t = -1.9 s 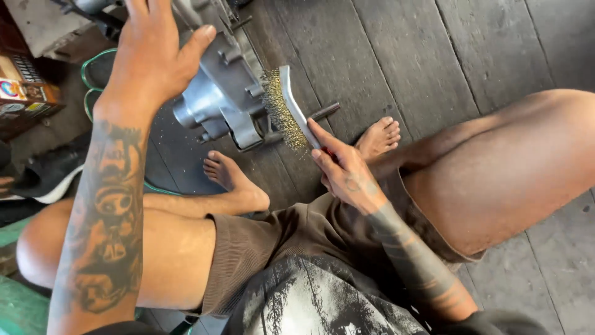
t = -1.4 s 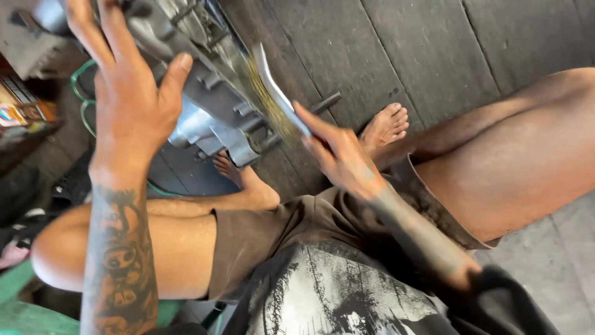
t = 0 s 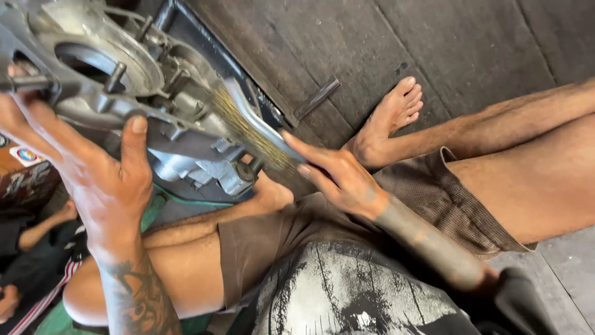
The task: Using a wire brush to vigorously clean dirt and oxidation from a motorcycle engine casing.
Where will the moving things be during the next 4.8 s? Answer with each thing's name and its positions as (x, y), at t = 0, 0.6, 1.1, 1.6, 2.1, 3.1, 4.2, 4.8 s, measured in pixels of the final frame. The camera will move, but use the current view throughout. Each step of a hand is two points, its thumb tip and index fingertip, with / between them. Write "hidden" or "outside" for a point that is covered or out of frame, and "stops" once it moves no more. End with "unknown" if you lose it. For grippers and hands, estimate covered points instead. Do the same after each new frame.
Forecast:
brass wire brush with red handle: (260, 133) (247, 117) (284, 143) (251, 126) (261, 132) (221, 107) (191, 96) (244, 129)
left hand: (139, 116)/(24, 85) (140, 116)/(24, 87) (138, 115)/(24, 86) (139, 117)/(30, 92) (136, 114)/(20, 89) (135, 117)/(21, 94) (102, 123)/(10, 83) (87, 130)/(13, 75)
right hand: (304, 165)/(290, 133) (295, 162)/(279, 129) (320, 171)/(304, 139) (301, 165)/(285, 133) (303, 166)/(288, 134) (283, 154)/(263, 118) (258, 148)/(237, 111) (287, 165)/(269, 131)

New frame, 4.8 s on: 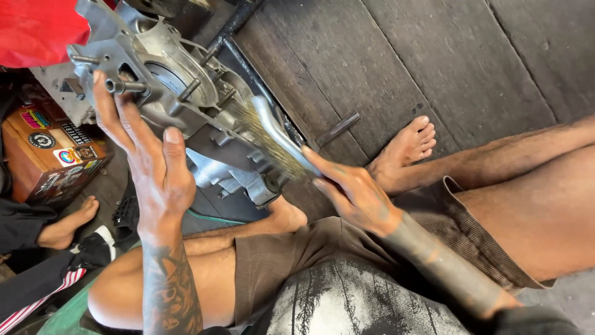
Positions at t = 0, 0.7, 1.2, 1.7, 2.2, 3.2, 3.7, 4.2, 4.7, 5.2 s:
brass wire brush with red handle: (281, 144) (282, 144) (247, 114) (264, 131) (282, 144) (270, 126) (294, 154) (281, 132) (252, 109) (272, 130)
left hand: (164, 130)/(122, 83) (160, 131)/(124, 80) (160, 131)/(121, 85) (161, 131)/(119, 83) (159, 133)/(122, 80) (158, 139)/(128, 86) (148, 149)/(121, 97) (145, 153)/(123, 100) (157, 135)/(131, 82) (164, 127)/(130, 76)
right hand: (315, 179)/(303, 147) (317, 178)/(303, 147) (296, 162)/(282, 128) (308, 170)/(292, 138) (316, 176)/(302, 144) (309, 169)/(293, 136) (322, 176)/(305, 144) (310, 165)/(297, 132) (294, 158)/(278, 122) (314, 167)/(300, 132)

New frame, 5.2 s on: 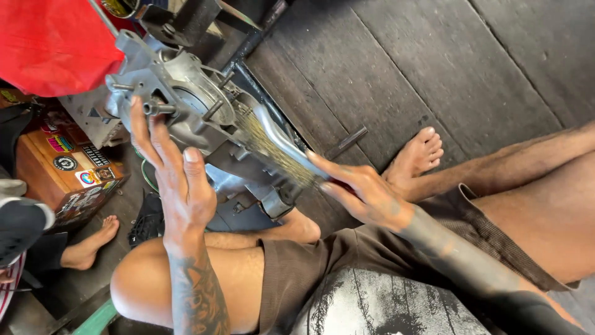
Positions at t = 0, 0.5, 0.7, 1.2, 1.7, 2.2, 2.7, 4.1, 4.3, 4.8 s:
brass wire brush with red handle: (284, 149) (293, 150) (277, 139) (306, 161) (269, 136) (265, 125) (298, 156) (256, 121) (296, 151) (250, 116)
right hand: (324, 183)/(310, 151) (332, 184)/(317, 154) (322, 176)/(307, 146) (340, 189)/(325, 162) (316, 175)/(303, 143) (309, 169)/(297, 136) (330, 185)/(317, 155) (301, 166)/(289, 133) (325, 184)/(314, 153) (296, 165)/(284, 130)

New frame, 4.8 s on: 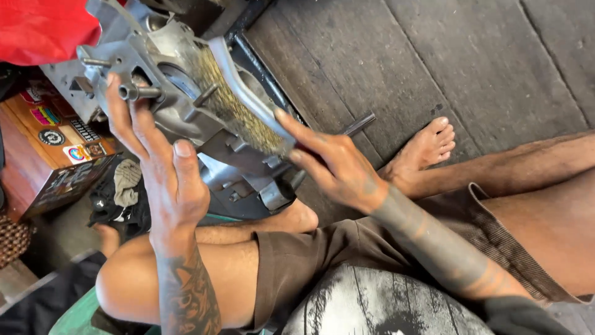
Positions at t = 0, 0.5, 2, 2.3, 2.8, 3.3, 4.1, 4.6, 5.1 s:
brass wire brush with red handle: (249, 102) (276, 126) (291, 134) (259, 108) (292, 135) (263, 115) (259, 108) (290, 138) (281, 131)
right hand: (299, 160)/(288, 120) (318, 171)/(306, 132) (325, 172)/(313, 136) (305, 157)/(292, 117) (323, 172)/(313, 136) (308, 162)/(298, 126) (310, 163)/(299, 126) (326, 180)/(315, 145) (324, 174)/(312, 138)

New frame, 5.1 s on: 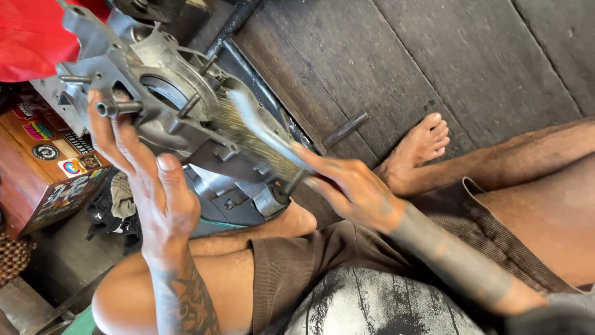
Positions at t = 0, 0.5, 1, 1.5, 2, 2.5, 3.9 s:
brass wire brush with red handle: (268, 140) (367, 107) (386, 114) (395, 126) (328, 162) (302, 158) (252, 130)
left hand: (156, 154)/(117, 101) (195, 173)/(121, 126) (277, 177)/(244, 140) (280, 215)/(247, 193) (258, 199)/(183, 178) (233, 173)/(205, 150) (220, 176)/(200, 151)
right hand: (314, 181)/(300, 146) (387, 154)/(385, 114) (403, 160)/(404, 115) (411, 166)/(413, 121) (358, 202)/(349, 163) (339, 190)/(320, 158) (302, 173)/(277, 134)

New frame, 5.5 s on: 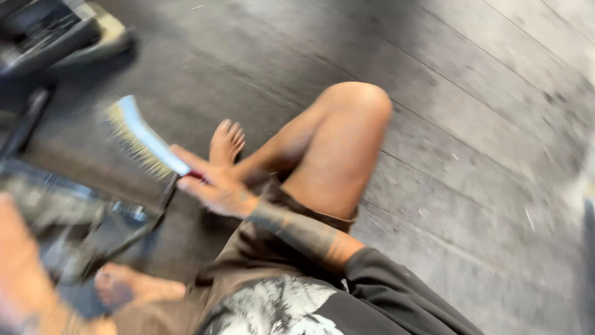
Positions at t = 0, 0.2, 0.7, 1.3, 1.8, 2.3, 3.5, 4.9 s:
brass wire brush with red handle: (153, 149) (228, 137) (234, 116) (180, 139) (162, 137) (149, 130) (167, 143) (164, 148)
right hand: (186, 179)/(182, 149) (241, 175)/(244, 140) (254, 140)/(248, 115) (197, 150)/(200, 157) (181, 144)/(199, 150) (174, 143)/(191, 147) (186, 151)/(198, 153) (186, 155)/(196, 153)

